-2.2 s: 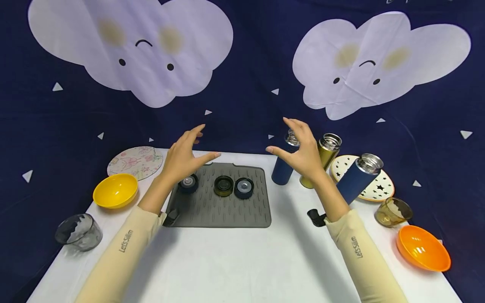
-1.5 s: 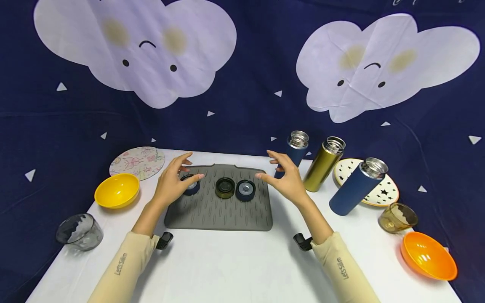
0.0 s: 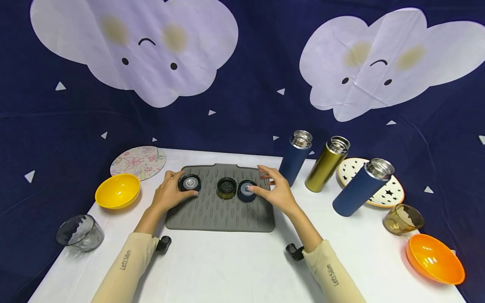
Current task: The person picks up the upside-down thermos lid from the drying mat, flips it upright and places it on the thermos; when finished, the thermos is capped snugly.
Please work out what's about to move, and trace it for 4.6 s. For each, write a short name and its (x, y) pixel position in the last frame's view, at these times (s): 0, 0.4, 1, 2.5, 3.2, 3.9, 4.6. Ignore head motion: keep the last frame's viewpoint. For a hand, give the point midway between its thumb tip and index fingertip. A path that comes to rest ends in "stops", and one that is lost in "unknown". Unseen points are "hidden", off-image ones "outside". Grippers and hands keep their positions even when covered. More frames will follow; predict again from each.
navy blue thermos lid: (190, 185) (190, 185) (193, 183) (224, 188) (229, 190) (233, 198) (231, 201)
left hand: (190, 181) (191, 184) (194, 183) (226, 189) (227, 191) (226, 192) (234, 201)
right hand: (254, 177) (251, 179) (241, 183) (234, 189) (236, 193) (240, 199) (237, 204)

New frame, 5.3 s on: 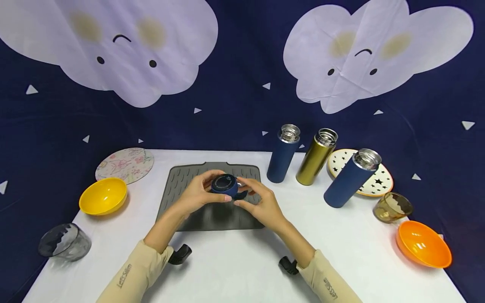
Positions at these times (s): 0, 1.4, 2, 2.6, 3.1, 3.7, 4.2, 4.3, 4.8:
navy blue thermos lid: (225, 186) (268, 137) (281, 127) (289, 128) stops
left hand: (229, 186) (272, 137) (285, 127) (293, 127) (295, 127) (293, 130) (292, 129) (290, 128) (292, 131)
right hand: (237, 191) (288, 150) (289, 144) stops

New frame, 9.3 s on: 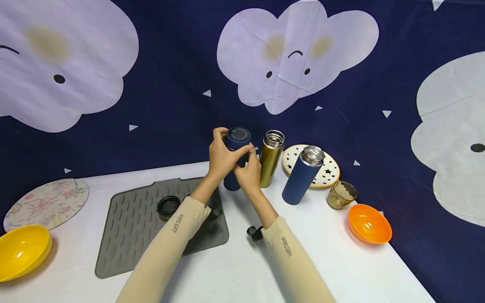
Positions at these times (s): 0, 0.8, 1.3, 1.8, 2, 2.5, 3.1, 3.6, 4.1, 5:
left hand: (239, 137) (243, 139) (238, 139) (238, 135) (239, 133) (238, 138) (242, 136) (243, 141) (244, 141) (218, 143)

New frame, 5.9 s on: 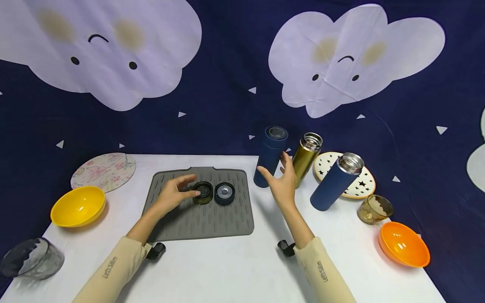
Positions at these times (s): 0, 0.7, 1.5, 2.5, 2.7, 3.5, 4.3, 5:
gold thermos lid: (202, 193) (202, 193) (203, 192) (203, 190) (205, 192) (209, 200) (210, 198) (235, 181)
left hand: (197, 184) (197, 188) (204, 191) (208, 191) (210, 193) (209, 194) (213, 198) (239, 181)
right hand: (272, 159) (252, 171) (223, 183) (216, 190) (216, 192) (217, 199) (216, 199) (250, 186)

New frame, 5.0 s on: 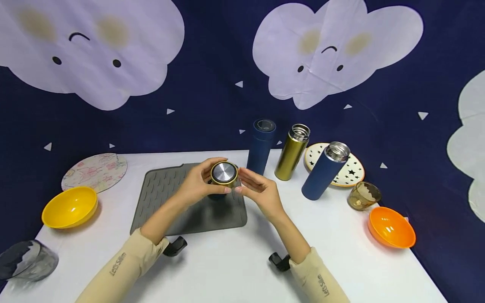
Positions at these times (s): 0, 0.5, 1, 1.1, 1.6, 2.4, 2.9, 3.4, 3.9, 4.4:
gold thermos lid: (224, 175) (259, 160) (282, 146) (288, 141) (303, 127) stops
left hand: (229, 175) (265, 160) (288, 145) (294, 141) (307, 124) (305, 125) (303, 126) (300, 126) (306, 127) (299, 127)
right hand: (240, 179) (276, 165) (295, 161) (296, 159) (298, 149) (300, 142) (300, 141) (302, 141) stops

